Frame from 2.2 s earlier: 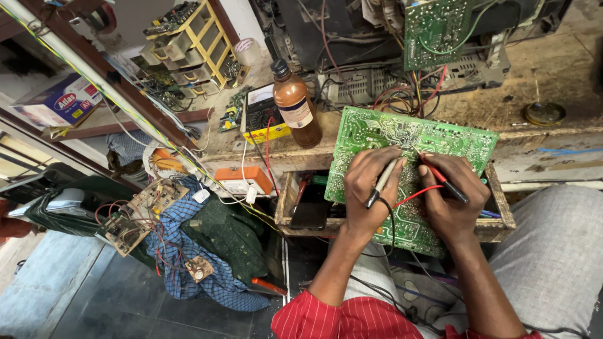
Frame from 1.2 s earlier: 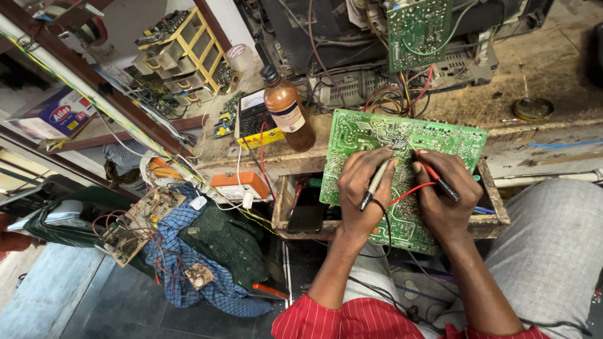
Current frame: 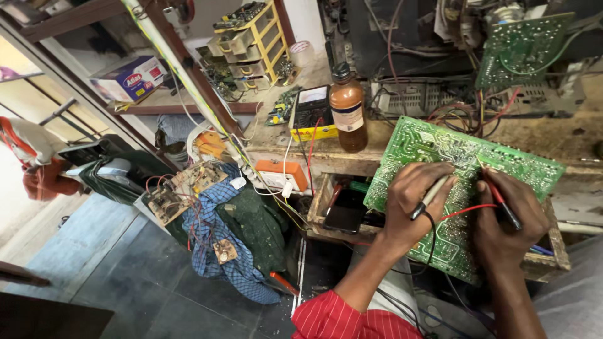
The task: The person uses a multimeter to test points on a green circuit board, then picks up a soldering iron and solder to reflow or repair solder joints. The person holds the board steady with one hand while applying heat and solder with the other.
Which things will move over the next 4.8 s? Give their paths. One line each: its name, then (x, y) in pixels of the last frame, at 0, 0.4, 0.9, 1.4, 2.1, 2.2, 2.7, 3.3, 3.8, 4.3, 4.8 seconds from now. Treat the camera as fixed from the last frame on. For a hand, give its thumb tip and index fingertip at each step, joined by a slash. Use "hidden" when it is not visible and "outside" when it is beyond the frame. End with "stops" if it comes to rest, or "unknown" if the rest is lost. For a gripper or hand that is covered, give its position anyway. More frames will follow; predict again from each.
grey and black multimeter probe: (431, 195) (430, 194) (449, 193) (451, 191) (454, 190) (454, 191) (454, 189) (455, 189) (445, 192) stops
left hand: (452, 180)/(450, 170) (452, 178)/(449, 168) (472, 176)/(473, 165) (476, 176)/(476, 163) (477, 176)/(475, 170) (475, 177)/(474, 170) (481, 174)/(477, 164) (480, 174)/(475, 166) (473, 177)/(470, 165) stops

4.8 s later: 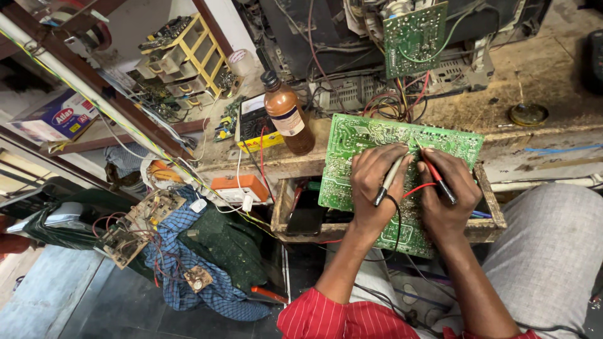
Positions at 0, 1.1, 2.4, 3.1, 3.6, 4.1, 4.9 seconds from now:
red multimeter probe: (437, 176) (440, 173) (439, 173) (438, 180) (394, 206) (398, 205) (421, 187)
grey and black multimeter probe: (389, 179) (395, 176) (397, 174) (387, 194) (343, 221) (352, 228) (316, 240)
left hand: (408, 159)/(404, 150) (409, 162)/(406, 155) (411, 160)/(409, 155) (407, 173)/(401, 163) (363, 200)/(356, 190) (374, 208)/(367, 200) (335, 222)/(324, 209)
right hand: (420, 163)/(428, 150) (425, 163)/(427, 153) (426, 163)/(427, 152) (421, 166)/(430, 160) (383, 203)/(378, 180) (385, 199)/(383, 176) (411, 172)/(412, 161)

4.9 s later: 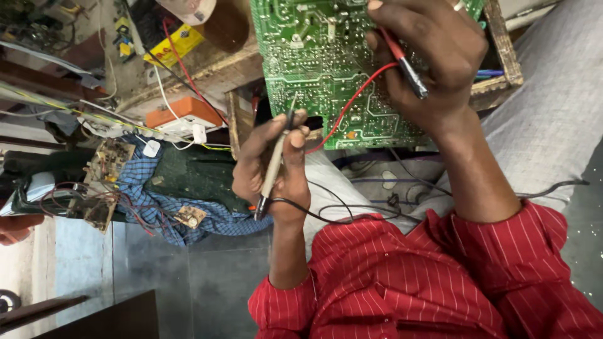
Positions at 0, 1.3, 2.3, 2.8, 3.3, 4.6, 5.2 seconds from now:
red multimeter probe: (399, 57) (411, 44) (401, 39) (405, 42) (403, 43) (399, 40) (403, 39)
grey and black multimeter probe: (275, 164) (304, 139) (323, 123) (322, 121) (324, 119) (318, 57) (319, 60)
left hand: (294, 135)/(276, 122) (326, 112)/(316, 95) (350, 89)/(338, 72) (347, 90)/(337, 73) (349, 87)/(341, 69) (332, 18)/(324, 3) (332, 22)/(321, 5)
right hand: (384, 35)/(382, 15) (385, 18)/outside (380, 18)/outside (389, 19)/outside (386, 18)/outside (375, 21)/outside (378, 18)/outside

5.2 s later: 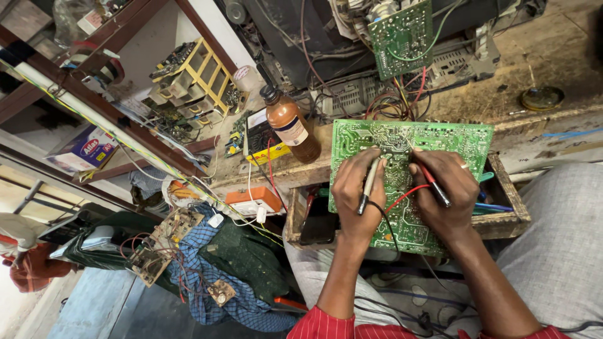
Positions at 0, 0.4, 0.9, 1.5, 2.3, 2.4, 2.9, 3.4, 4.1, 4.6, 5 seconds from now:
red multimeter probe: (431, 179) (433, 179) (452, 186) (451, 188) (433, 195) (432, 195) (438, 191) (432, 194) (430, 194) (432, 195) (392, 243)
grey and black multimeter probe: (369, 183) (374, 191) (339, 199) (326, 222) (338, 229) (343, 229) (353, 231) (357, 234) (359, 234) (355, 236) (263, 277)
large green circuit board: (408, 185) (408, 185) (410, 184) (408, 197) (410, 196) (408, 197) (406, 198) (404, 198) (406, 197) (407, 199) (401, 198)
left hand: (381, 162)/(374, 152) (391, 170)/(385, 162) (352, 176)/(342, 167) (336, 199)/(329, 191) (352, 206)/(342, 199) (357, 207)/(347, 200) (370, 209)/(360, 201) (374, 211)/(365, 202) (379, 213)/(370, 205) (374, 213)/(364, 204) (277, 239)/(252, 247)
right hand: (413, 164)/(417, 153) (416, 163)/(420, 152) (440, 157)/(446, 135) (434, 164)/(438, 146) (418, 172)/(425, 156) (416, 172)/(421, 156) (415, 172)/(415, 163) (409, 176)/(410, 170) (406, 179)/(407, 172) (407, 177)/(409, 171) (371, 236)/(358, 224)

